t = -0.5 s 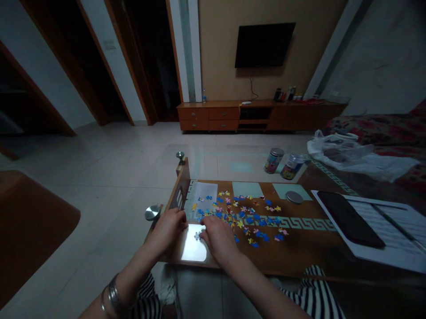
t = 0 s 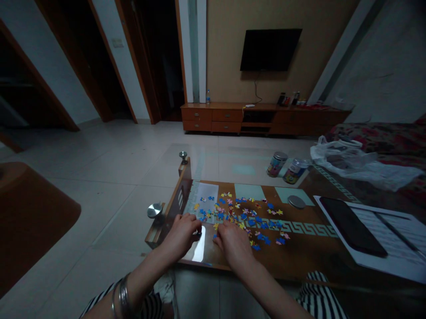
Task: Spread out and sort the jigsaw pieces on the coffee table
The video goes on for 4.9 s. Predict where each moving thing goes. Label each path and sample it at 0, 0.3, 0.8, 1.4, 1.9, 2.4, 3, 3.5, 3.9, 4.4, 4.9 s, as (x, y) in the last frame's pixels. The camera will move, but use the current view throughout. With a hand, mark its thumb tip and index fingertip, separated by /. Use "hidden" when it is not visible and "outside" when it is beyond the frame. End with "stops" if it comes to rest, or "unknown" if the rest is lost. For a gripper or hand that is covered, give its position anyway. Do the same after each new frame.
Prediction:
blue jigsaw piece: (216, 236) (208, 241) (206, 240) (200, 244) hidden hidden hidden hidden hidden hidden hidden
left hand: (194, 235)/(200, 235) (187, 229)/(196, 227) (192, 238)/(196, 238) (192, 234)/(197, 233) (189, 218)/(193, 217) (208, 211)/(203, 207) (210, 215)/(206, 215) (207, 236)/(213, 239) (222, 217)/(224, 222) (220, 217)/(224, 221) (241, 217)/(242, 214)
right hand: (217, 239)/(218, 236) (215, 236)/(214, 237) (212, 242)/(209, 241) (202, 245)/(203, 243) (222, 213)/(220, 214) (221, 217)/(219, 215) (222, 216)/(220, 213) (223, 250)/(220, 249) (256, 221)/(251, 219) (255, 225)/(253, 222) (260, 223)/(252, 220)

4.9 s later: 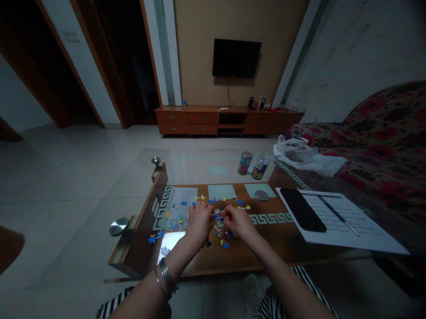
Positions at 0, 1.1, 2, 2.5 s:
left hand: (212, 217)/(212, 215) (207, 228)/(210, 228) (190, 249)/(198, 249) (185, 240)/(191, 239)
right hand: (229, 220)/(222, 219) (232, 218)/(230, 217) (218, 221)/(215, 221) (209, 219)/(207, 220)

